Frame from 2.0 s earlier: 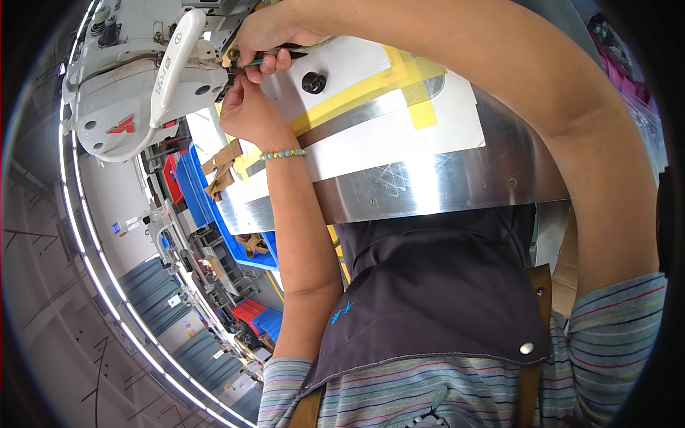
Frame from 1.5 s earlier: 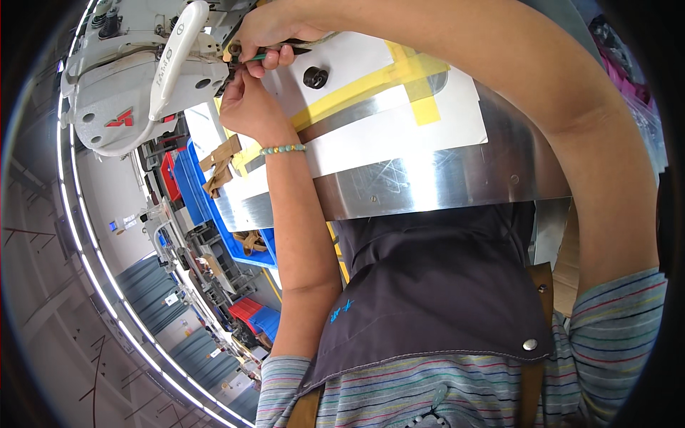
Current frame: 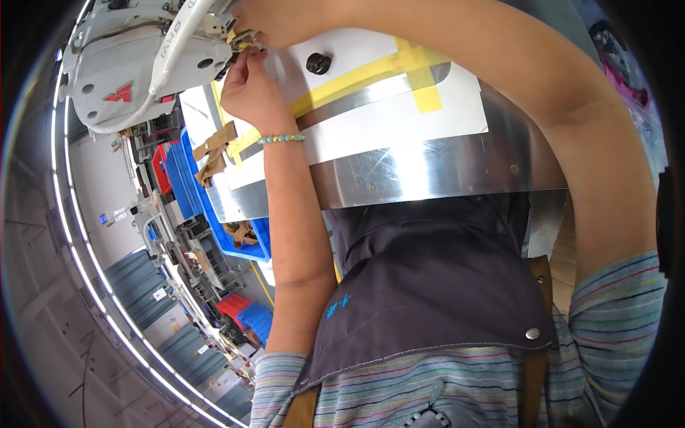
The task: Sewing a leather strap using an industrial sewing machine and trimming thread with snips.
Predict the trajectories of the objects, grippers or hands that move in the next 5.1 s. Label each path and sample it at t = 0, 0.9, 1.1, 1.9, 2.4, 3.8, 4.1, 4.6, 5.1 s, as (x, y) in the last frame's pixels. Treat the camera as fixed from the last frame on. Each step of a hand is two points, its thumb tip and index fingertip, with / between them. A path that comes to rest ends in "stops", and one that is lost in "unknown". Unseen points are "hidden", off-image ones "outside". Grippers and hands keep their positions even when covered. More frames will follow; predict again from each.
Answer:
green-handled thread snips: (246, 36) (264, 10) (269, 8) (267, 8) (282, 2) (245, 41) (243, 40) (241, 35) (238, 34)
left hand: (252, 50)/(250, 48) (263, 48)/(256, 41) (273, 40)/(267, 35) (277, 39)/(266, 30) (266, 38)/(261, 29) (248, 61)/(233, 44) (250, 58)/(233, 42) (248, 56)/(231, 42) (245, 53)/(230, 44)
right hand: (263, 50)/(269, 35) (262, 38)/(254, 18) (262, 37)/(256, 19) (260, 34)/(261, 13) (285, 6)/(276, 0) (267, 27)/(266, 24) (266, 28)/(265, 26) (259, 33)/(260, 29) (258, 32)/(258, 27)

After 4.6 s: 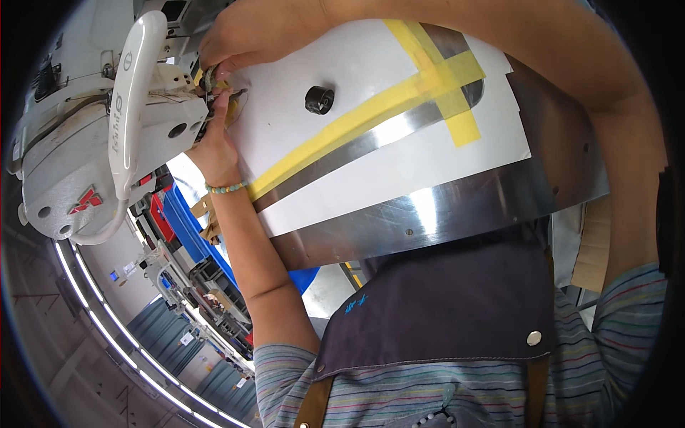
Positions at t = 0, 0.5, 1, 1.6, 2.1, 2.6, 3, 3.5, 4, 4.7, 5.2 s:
green-handled thread snips: (211, 79) (207, 78) (208, 80) (216, 77) (219, 67) (212, 57) (205, 48) (218, 55) (226, 62) (250, 46) (215, 72)
left hand: (224, 100)/(201, 87) (220, 96)/(200, 90) (221, 96)/(201, 88) (229, 96)/(198, 80) (234, 88)/(209, 77) (236, 86)/(210, 78) (241, 91)/(215, 77) (240, 89)/(218, 77) (238, 86)/(214, 77) (226, 82)/(206, 71) (220, 94)/(201, 84)
right hand: (231, 72)/(231, 66) (230, 71)/(228, 65) (236, 77)/(239, 67) (248, 75)/(261, 60) (243, 67)/(258, 55) (235, 69)/(230, 62) (230, 65)/(227, 53) (227, 87)/(229, 67) (226, 90)/(230, 69) (234, 64)/(256, 68) (229, 84)/(249, 83)

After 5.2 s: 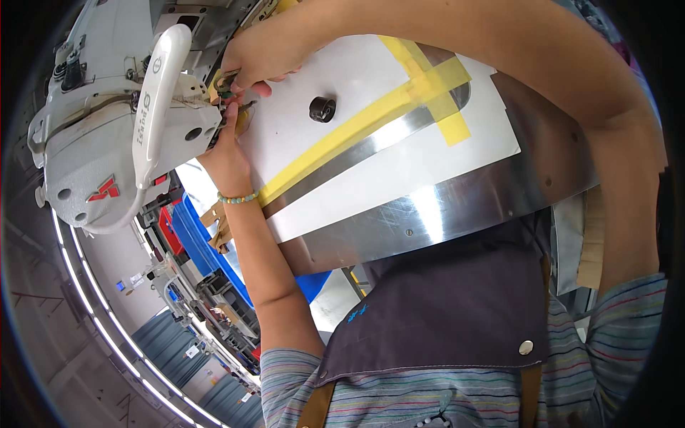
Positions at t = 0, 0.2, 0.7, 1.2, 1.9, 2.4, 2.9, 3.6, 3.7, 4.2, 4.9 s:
green-handled thread snips: (227, 85) (226, 87) (228, 89) (223, 96) (223, 93) (233, 84) (227, 78) (246, 57) (246, 57) (247, 53) (238, 70)
left hand: (231, 106)/(213, 96) (231, 108)/(210, 96) (230, 109)/(204, 96) (233, 105)/(208, 91) (237, 106)/(218, 93) (233, 104)/(221, 97) (234, 105)/(222, 95) (255, 93)/(239, 78) (253, 92)/(240, 78) (255, 88)/(242, 77) (238, 99)/(215, 90)
right hand: (240, 96)/(258, 96) (240, 98)/(257, 99) (235, 99)/(246, 106) (248, 94)/(257, 87) (245, 89)/(251, 79) (244, 93)/(244, 84) (242, 85)/(244, 76) (240, 90)/(236, 73) (242, 91)/(235, 74) (241, 86)/(240, 72) (257, 65)/(249, 60)

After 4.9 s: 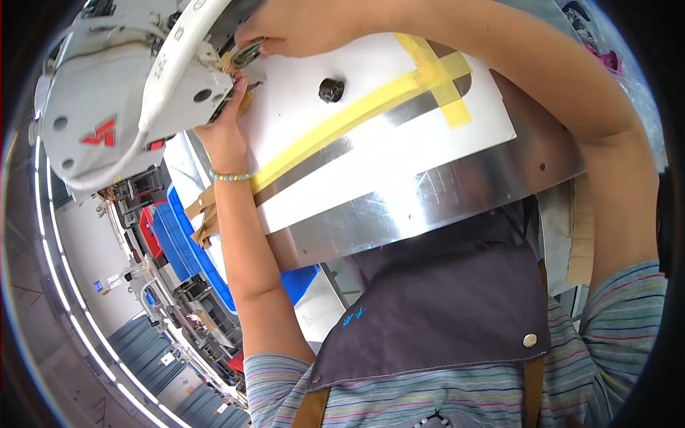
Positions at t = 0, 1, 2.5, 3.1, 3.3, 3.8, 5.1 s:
green-handled thread snips: (247, 52) (234, 72) (229, 72) (227, 75) (230, 74) (235, 67) hidden
left hand: (241, 84)/(219, 72) (236, 100)/(219, 90) (229, 99)/(206, 84) (239, 98)/(214, 77) (238, 96)/(212, 76) (252, 98)/(227, 83) (260, 78)/(251, 63)
right hand: (268, 49)/(259, 45) (265, 55)/(263, 57) (259, 60)/(257, 61) (240, 76)/(242, 75) (236, 79)/(240, 78) (242, 74)/(250, 73) (255, 68)/(259, 54)

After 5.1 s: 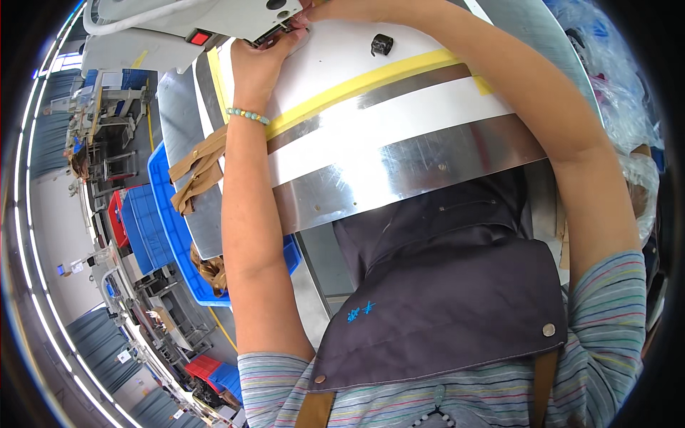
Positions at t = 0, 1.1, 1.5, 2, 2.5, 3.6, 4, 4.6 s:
green-handled thread snips: hidden (318, 5) (303, 5) (295, 2) (296, 4) (287, 6) (284, 9) (281, 9)
left hand: (295, 36)/(291, 21) (295, 38)/(285, 23) (296, 28)/(285, 15) (290, 30)/(277, 15) (287, 33)/(273, 16) (268, 45)/(251, 28) (264, 45)/(253, 32) (261, 44)/(247, 32)

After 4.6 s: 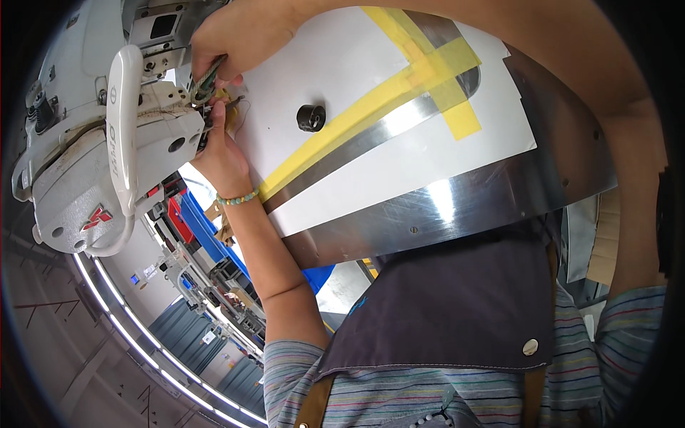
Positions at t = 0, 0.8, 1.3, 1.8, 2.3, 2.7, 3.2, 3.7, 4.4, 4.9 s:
green-handled thread snips: (207, 82) (207, 87) (209, 98) (219, 68) (226, 58) (227, 58) (241, 55) (233, 55) (271, 4) outside
left hand: (219, 107)/(200, 101) (220, 107)/(201, 101) (216, 105)/(195, 95) (240, 103)/(215, 90) (241, 94)/(224, 80) (243, 93)/(222, 79) (247, 89)/(234, 79) (244, 87)/(229, 74) (253, 81)/(240, 69) (309, 99)/(270, 81)
right hand: (231, 73)/(227, 77) (228, 68)/(220, 76) (225, 76)/(213, 85) (230, 96)/(234, 74) (236, 87)/(228, 73) (234, 89)/(226, 76) (240, 82)/(245, 61) (238, 84)/(252, 52) (256, 4)/outside outside

